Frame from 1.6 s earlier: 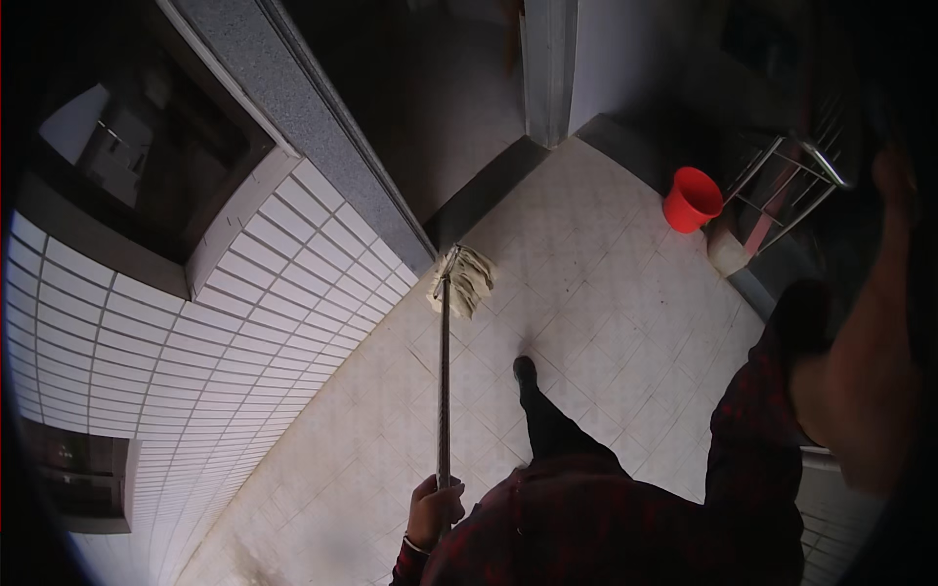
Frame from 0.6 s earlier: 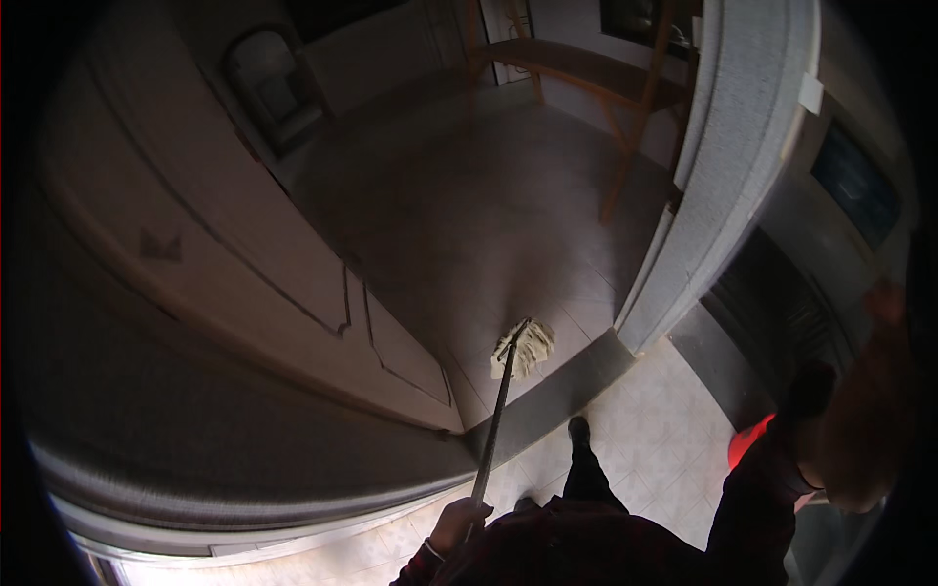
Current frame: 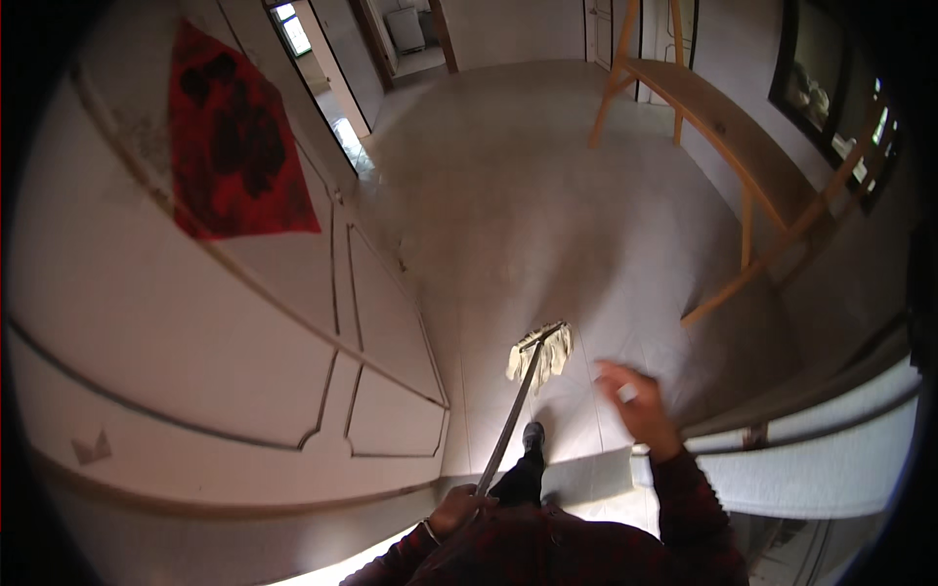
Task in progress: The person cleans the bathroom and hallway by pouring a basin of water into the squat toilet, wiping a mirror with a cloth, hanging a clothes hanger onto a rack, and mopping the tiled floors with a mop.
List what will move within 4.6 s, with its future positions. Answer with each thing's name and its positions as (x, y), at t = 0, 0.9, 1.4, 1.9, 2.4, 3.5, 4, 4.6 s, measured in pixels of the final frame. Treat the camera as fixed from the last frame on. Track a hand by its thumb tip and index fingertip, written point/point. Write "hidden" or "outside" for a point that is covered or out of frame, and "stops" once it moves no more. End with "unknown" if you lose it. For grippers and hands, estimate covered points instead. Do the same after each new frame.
string mop with metal handle: (517, 406) (572, 254) (506, 198) (496, 136) (499, 105) (446, 72) (395, 50) (389, 120)
left hand: (494, 501)/(486, 505) (475, 255)/(459, 260) (427, 137)/(423, 140) (416, 92)/(414, 93) (383, 89)/(380, 94) (385, 111)/(384, 115) (398, 116)/(399, 121) (425, 147)/(420, 151)
right hand: (604, 399)/(600, 373) (578, 282)/(584, 283) (574, 247)/(576, 253) (529, 181)/(532, 185) (487, 142)/(492, 144) (459, 74)/(459, 72) (380, 30)/(374, 32) (393, 126)/(392, 127)

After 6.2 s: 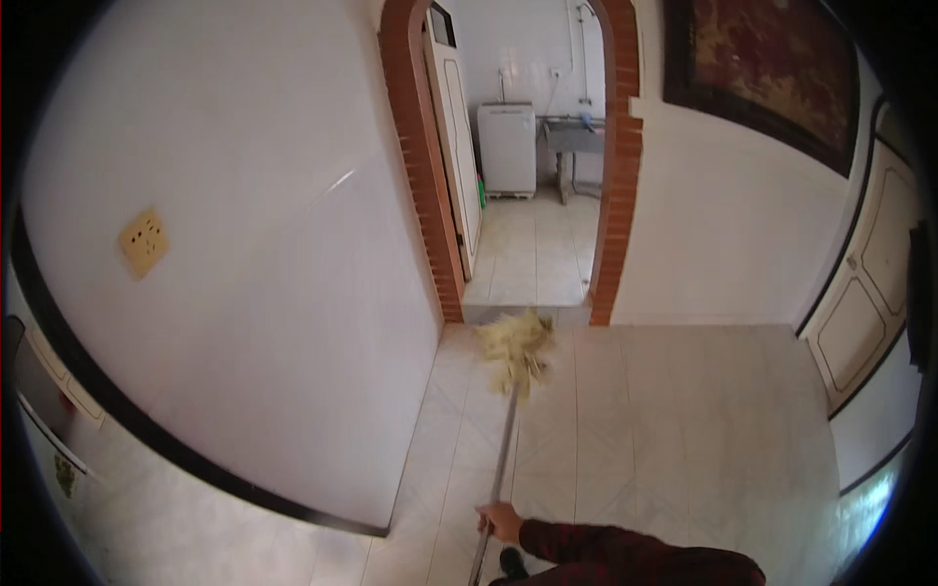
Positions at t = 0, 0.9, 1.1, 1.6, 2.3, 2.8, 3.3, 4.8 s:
string mop with metal handle: (506, 447) (519, 213) (533, 269) (551, 247) (519, 202) (542, 247) (542, 210) (572, 171)
left hand: outside (469, 423)/(476, 430) (459, 397)/(461, 407) (463, 363)/(458, 371) (492, 301)/(487, 306) (489, 273)/(482, 277) (479, 212)/(471, 212) (516, 145)/(516, 147)
right hand: (492, 505)/(494, 510) (509, 225)/(512, 233) (510, 303)/(515, 308) (525, 262)/(527, 265) (507, 209)/(509, 212) (547, 277)/(548, 283) (521, 234)/(518, 229) (536, 186)/(540, 186)

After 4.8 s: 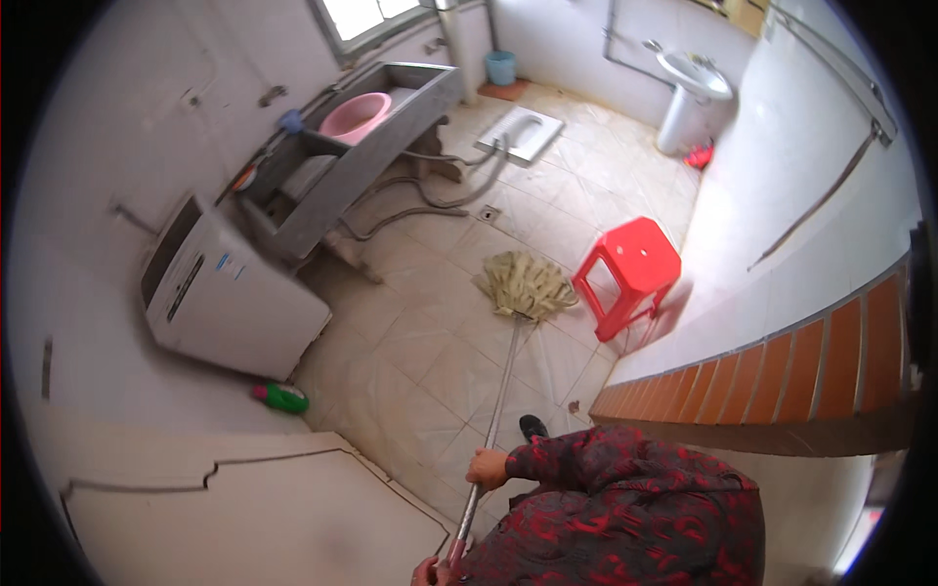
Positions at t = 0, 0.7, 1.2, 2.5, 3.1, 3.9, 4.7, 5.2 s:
string mop with metal handle: (500, 403) (489, 311) (468, 237) (584, 91) (577, 104) (550, 90) (519, 88) (510, 89)
left hand: (443, 566)/(435, 559) (301, 392)/(298, 377) (233, 292)/(241, 288) (435, 1)/(471, 11) (419, 37)/(430, 40) (381, 107)/(383, 111) (345, 98)/(346, 108) (342, 89)/(347, 95)
right hand: (482, 491)/(481, 481) (437, 383)/(442, 374) (409, 305)/(415, 297) (585, 90)/(585, 88) (602, 66)/(606, 75) (569, 46)/(572, 52) (536, 58)/(538, 62) (523, 63)/(525, 66)

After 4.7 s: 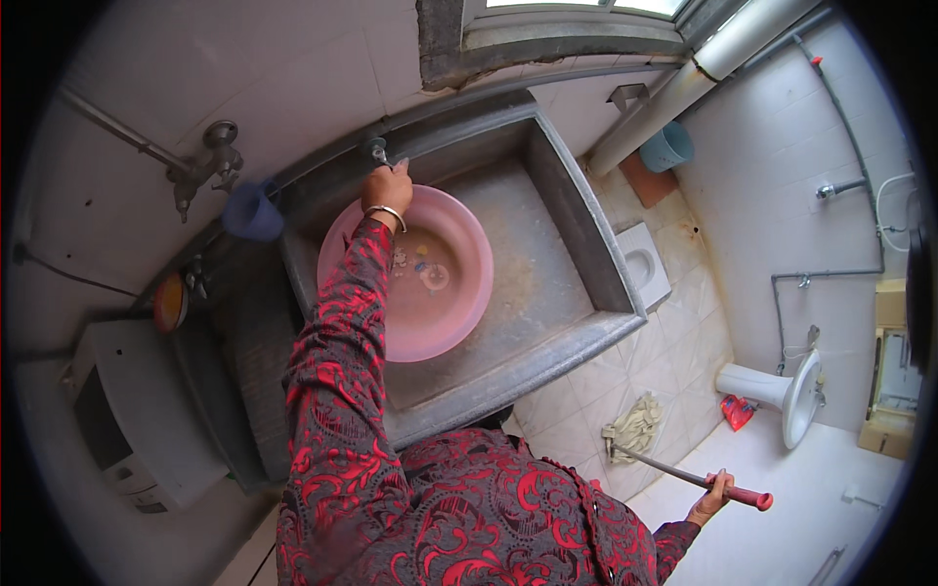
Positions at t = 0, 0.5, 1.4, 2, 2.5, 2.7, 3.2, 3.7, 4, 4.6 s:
string mop with metal handle: (671, 470) (664, 463) (656, 461) (654, 465) (655, 458) (655, 455) (641, 431) (640, 421) (640, 424) (625, 436)
small metal tap: (378, 151) (382, 149) (395, 143) (396, 149) (376, 153) stops
left hand: (402, 160)/(396, 179) (403, 135)/(410, 155) (421, 148)/(408, 135) (423, 156)/(417, 143) (397, 184)/(395, 168) (344, 214)/(341, 209) (182, 302)/(186, 309) (196, 293)/(197, 299) (199, 275)/(203, 282) (161, 264)/(170, 277)
right hand: (726, 470)/(718, 482) (711, 463)/(706, 475) (699, 462)/(694, 474) (696, 463)/(692, 475) (698, 447)/(694, 459) (698, 435)/(695, 448) (669, 396)/(671, 407) (655, 387)/(660, 398) (651, 392)/(656, 403) (654, 407)/(657, 419)

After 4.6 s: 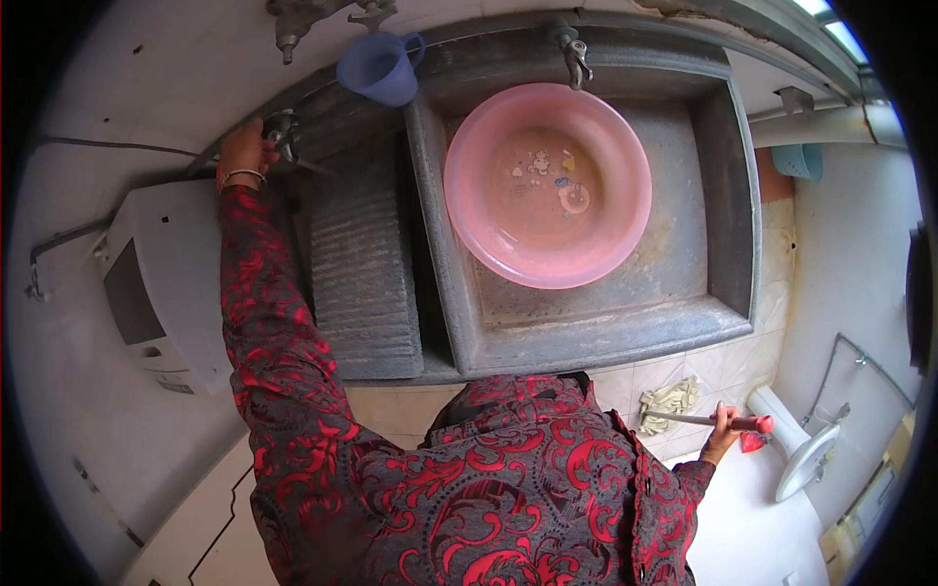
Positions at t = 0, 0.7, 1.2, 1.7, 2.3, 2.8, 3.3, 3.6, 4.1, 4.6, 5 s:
string mop with metal handle: (689, 419) (690, 421) (692, 419) (692, 417) (706, 412) (721, 441) (728, 461) (730, 475) (710, 514) (699, 529) (702, 524)
pink plastic basin: (547, 185) (547, 185) (547, 185) (547, 185) (534, 179) (522, 182) (521, 215) (578, 198) (794, 183) (837, 249) (823, 221)
left hand: (258, 118)/(265, 133) (295, 117)/(265, 124) (292, 131)/(271, 122) (272, 147)/(271, 121) (492, 252)/(491, 250) (469, 212)/(465, 197) (475, 246)/(472, 214) (536, 250)/(535, 214) (846, 255)/(855, 231) (856, 314)/(875, 318) (851, 285)/(871, 283)
right hand: (723, 404)/(720, 416) (717, 408)/(715, 420) (711, 406)/(709, 416) (705, 401)/(705, 413) (703, 391)/(714, 390) (717, 418)/(726, 412) (728, 444)/(730, 444) (732, 460)/(733, 463) (708, 509)/(705, 516) (678, 543)/(672, 548) (680, 548)/(673, 548)

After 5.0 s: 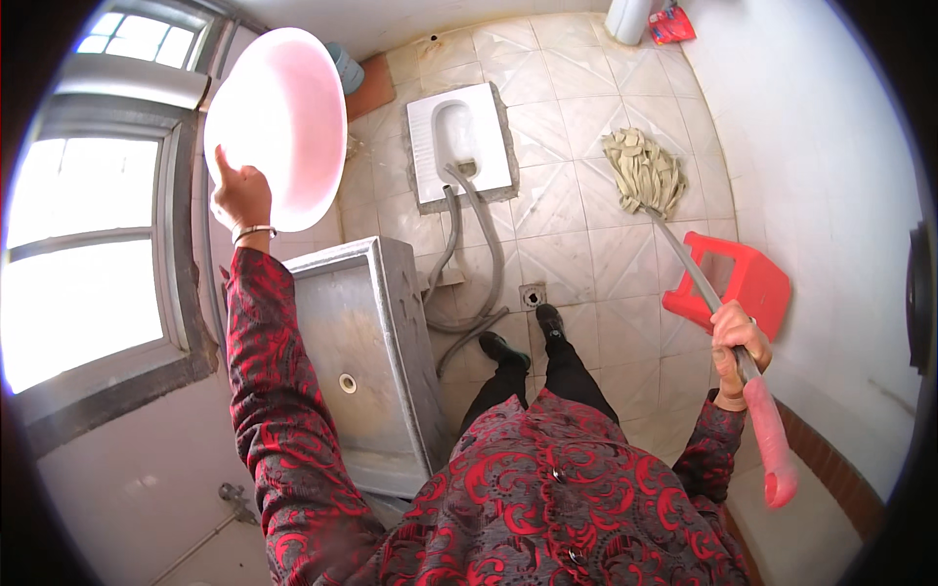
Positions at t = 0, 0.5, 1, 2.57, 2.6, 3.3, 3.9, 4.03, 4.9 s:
string mop with metal handle: (693, 272) (672, 250) (670, 244) (753, 241) (755, 238) (780, 196) (749, 83) (738, 65) (604, 4)
pink plastic basin: (278, 130) (243, 300) (348, 394) (326, 393) (326, 393) (326, 393) (326, 393) (326, 393) hidden
left hand: (237, 172)/(215, 146) (235, 396)/(232, 392) (364, 459)/(361, 457) (416, 372)/(404, 374) (415, 373)/(403, 375) (413, 377)/(403, 381) (412, 344)/(404, 348) (418, 369)/(410, 373) (395, 264)/(372, 271)
right hand: (713, 352)/(728, 345) (760, 251)/(765, 259) (708, 190)/(717, 206) (793, 200)/(793, 210) (796, 199)/(795, 209) (815, 157)/(816, 167) (773, 40)/(777, 53) (756, 19)/(762, 32) (588, 6)/(597, 14)

